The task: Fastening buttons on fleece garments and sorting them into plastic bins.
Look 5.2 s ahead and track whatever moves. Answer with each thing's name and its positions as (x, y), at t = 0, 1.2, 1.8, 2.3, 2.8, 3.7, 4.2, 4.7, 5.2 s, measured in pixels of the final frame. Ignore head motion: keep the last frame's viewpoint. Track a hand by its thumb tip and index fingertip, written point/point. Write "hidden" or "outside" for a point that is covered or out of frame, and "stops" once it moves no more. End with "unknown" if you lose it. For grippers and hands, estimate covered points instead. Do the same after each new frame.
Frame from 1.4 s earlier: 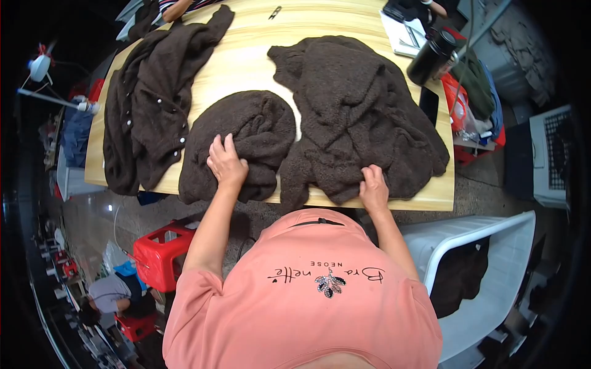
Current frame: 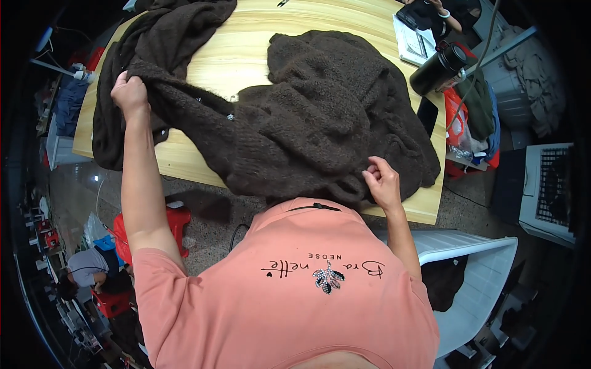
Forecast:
dark brown fleece cardigan: (272, 138) (269, 149) (278, 134) (354, 160) (280, 122) (315, 137) (316, 154) (314, 138) (311, 131)
left hand: (138, 80)/(135, 69) (176, 127)/(168, 118) (316, 139)/(321, 134) (344, 97)/(371, 71) (330, 160)/(327, 153) (309, 163)/(320, 156) (259, 99)/(264, 95) (210, 81)/(220, 76) (283, 111)/(286, 101)
right hand: (364, 178)/(366, 161) (405, 162)/(403, 160) (335, 185)/(329, 178) (499, 179)/(499, 162) (336, 161)/(332, 149) (332, 176)/(338, 171) (368, 149)/(393, 140) (419, 151)/(417, 139) (396, 158)/(402, 148)

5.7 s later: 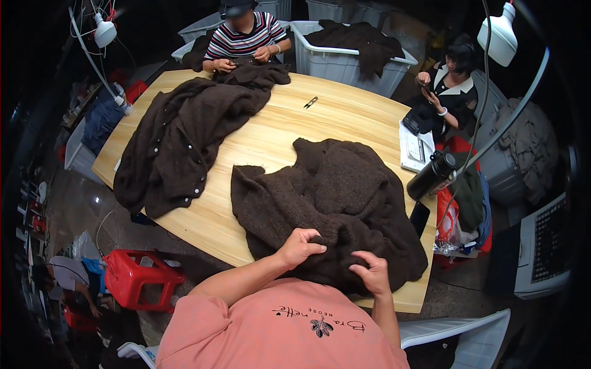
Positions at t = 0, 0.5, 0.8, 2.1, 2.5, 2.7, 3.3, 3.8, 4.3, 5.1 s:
left hand: (324, 248)/(327, 245) (298, 238)/(300, 235) (298, 239)/(300, 235) (297, 240)/(299, 236) (296, 239)/(297, 237) (297, 239)/(298, 237) (307, 232)/(312, 229) (335, 260)/(335, 259) (325, 263)/(323, 260) (316, 257)/(320, 257)
right hand: (352, 268)/(354, 255) (335, 273)/(341, 266) (336, 271)/(342, 266) (338, 270)/(343, 266) (337, 274)/(341, 268) (336, 275)/(340, 268) (338, 276)/(336, 270) (336, 273)/(333, 265) (328, 265)/(327, 260) (324, 267)/(324, 261)

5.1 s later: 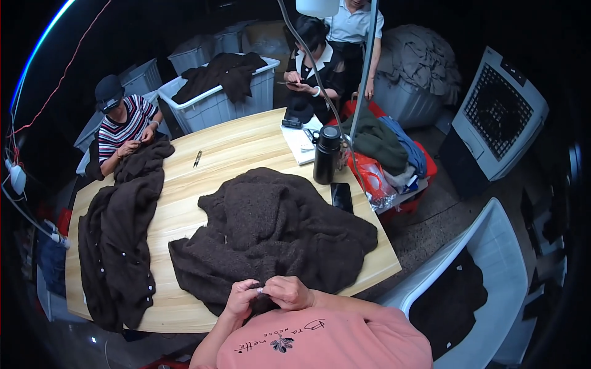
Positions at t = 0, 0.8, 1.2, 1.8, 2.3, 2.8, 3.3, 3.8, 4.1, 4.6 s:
left hand: (261, 289)/(263, 287) (256, 289)/(258, 284) (253, 290)/(257, 286) (256, 291)/(259, 286) (257, 288)/(257, 280) (258, 277)/(258, 275) (260, 284)/(257, 282) (269, 289)/(270, 289) (274, 285)/(274, 287) (254, 276)/(255, 273)
right hand: (270, 293)/(263, 290) (267, 290)/(265, 286) (266, 291)/(268, 289) (267, 291)/(265, 290) (267, 286)/(263, 281) (294, 261)/(289, 256) (278, 276)/(278, 274) (274, 287)/(271, 285) (274, 284)/(274, 280) (309, 278)/(303, 265)

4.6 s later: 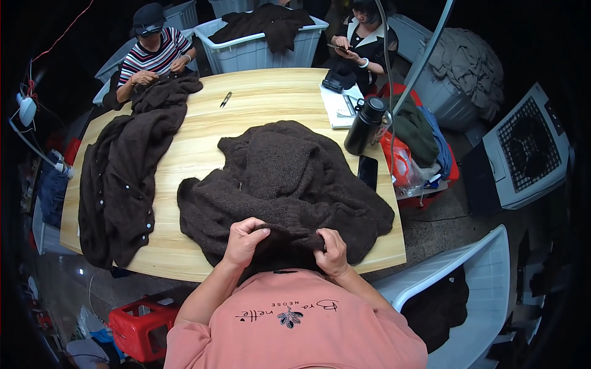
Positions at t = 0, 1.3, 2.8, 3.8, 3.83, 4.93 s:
dark brown fleece cardigan: (260, 220) (279, 221) (248, 220) (251, 219) (251, 220) (239, 221)
left hand: (268, 232)/(270, 230) (256, 232)/(259, 228) (273, 243)/(276, 238) (275, 241)/(276, 238) (275, 240)/(274, 237) (280, 237)/(276, 237)
right hand: (320, 247)/(319, 233) (301, 249)/(298, 246) (288, 245)/(279, 236) (299, 239)/(291, 234) (305, 237)/(298, 231) (294, 238)/(295, 234)

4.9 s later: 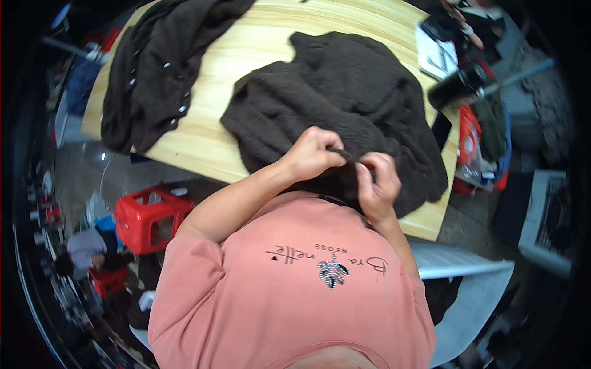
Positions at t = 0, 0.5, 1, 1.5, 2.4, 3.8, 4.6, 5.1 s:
dark brown fleece cardigan: (300, 125) (319, 137) (322, 141) (336, 151) (338, 145) (328, 140) (298, 125) (297, 123)
left hand: (342, 160)/(338, 158) (333, 124)/(333, 124) (331, 127)/(330, 126) (311, 121)/(314, 118) (317, 131)/(320, 129) (351, 170)/(350, 172) (363, 164)/(361, 163) (356, 165)/(353, 168)
right hand: (358, 167)/(362, 163) (392, 174)/(395, 166) (387, 183)/(397, 169) (386, 168)/(388, 165) (375, 169)/(377, 167) (447, 205)/(456, 194) (373, 193)/(362, 187) (365, 179)/(358, 172)

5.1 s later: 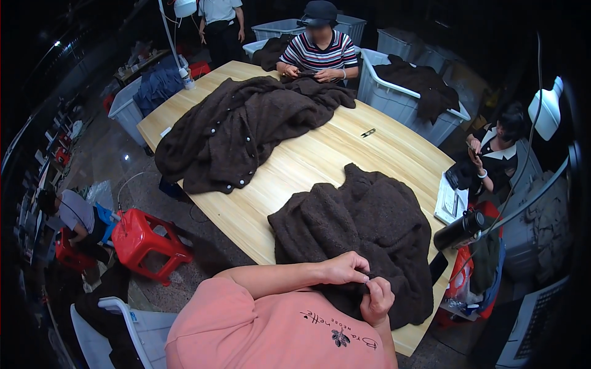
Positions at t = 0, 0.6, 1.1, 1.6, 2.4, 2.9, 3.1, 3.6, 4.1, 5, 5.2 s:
dark brown fleece cardigan: (337, 238) (337, 239) (334, 240) (331, 241) (331, 241) (337, 238) (332, 236) (334, 244) (346, 258) (354, 253) (343, 243)
left hand: (368, 279)/(365, 281) (358, 281)/(361, 276) (359, 274)/(359, 274) (361, 276)/(362, 275) (362, 280)/(363, 278) (353, 269)/(354, 267) (350, 269)/(349, 267) (354, 290)/(356, 287) (354, 255)/(356, 255) (370, 272)/(371, 272) (374, 268)/(374, 268)
right hand: (370, 291)/(369, 283) (366, 287)/(365, 278) (363, 283)/(360, 280) (367, 281)/(366, 275) (366, 287)/(368, 282) (386, 285)/(388, 276) (370, 286)/(371, 279) (362, 287)/(363, 286) (362, 295)/(372, 287) (426, 311)/(432, 302) (378, 306)/(379, 300)

